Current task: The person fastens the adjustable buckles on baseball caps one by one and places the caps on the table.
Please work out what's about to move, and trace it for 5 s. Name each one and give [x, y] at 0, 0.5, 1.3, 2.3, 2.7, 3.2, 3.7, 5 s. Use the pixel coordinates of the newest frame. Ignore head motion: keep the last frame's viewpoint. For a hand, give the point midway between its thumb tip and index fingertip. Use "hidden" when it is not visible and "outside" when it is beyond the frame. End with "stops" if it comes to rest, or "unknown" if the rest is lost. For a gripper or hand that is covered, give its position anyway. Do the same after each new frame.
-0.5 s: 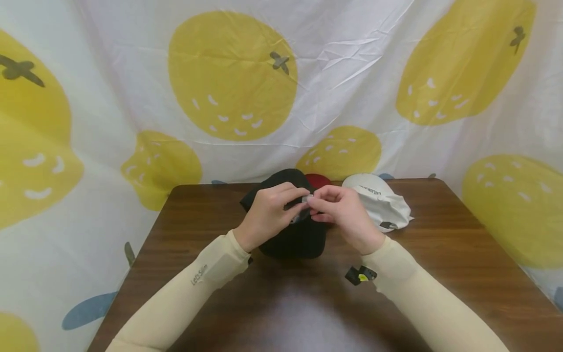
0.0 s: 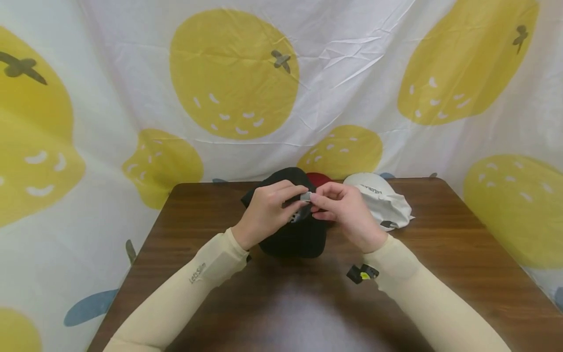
left hand: [309, 198] [308, 198] [305, 201] [304, 202] [303, 202] [302, 203] [301, 204] [305, 208]
right hand: [313, 197] [316, 196] [326, 198] [328, 199] [329, 200] [329, 200] [330, 200] [327, 208]

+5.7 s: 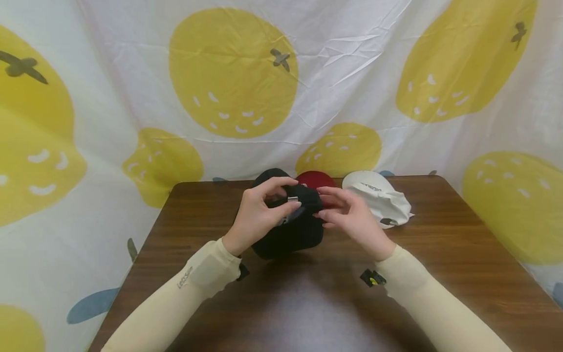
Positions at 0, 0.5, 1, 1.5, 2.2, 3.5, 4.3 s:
black baseball cap: [289, 216] [289, 216] [288, 214] [285, 216] [280, 216] [248, 181] [249, 197]
left hand: [300, 195] [306, 199] [291, 179] [286, 186] [281, 194] [245, 168] [244, 198]
right hand: [319, 199] [321, 204] [323, 206] [320, 210] [320, 215] [334, 212] [338, 218]

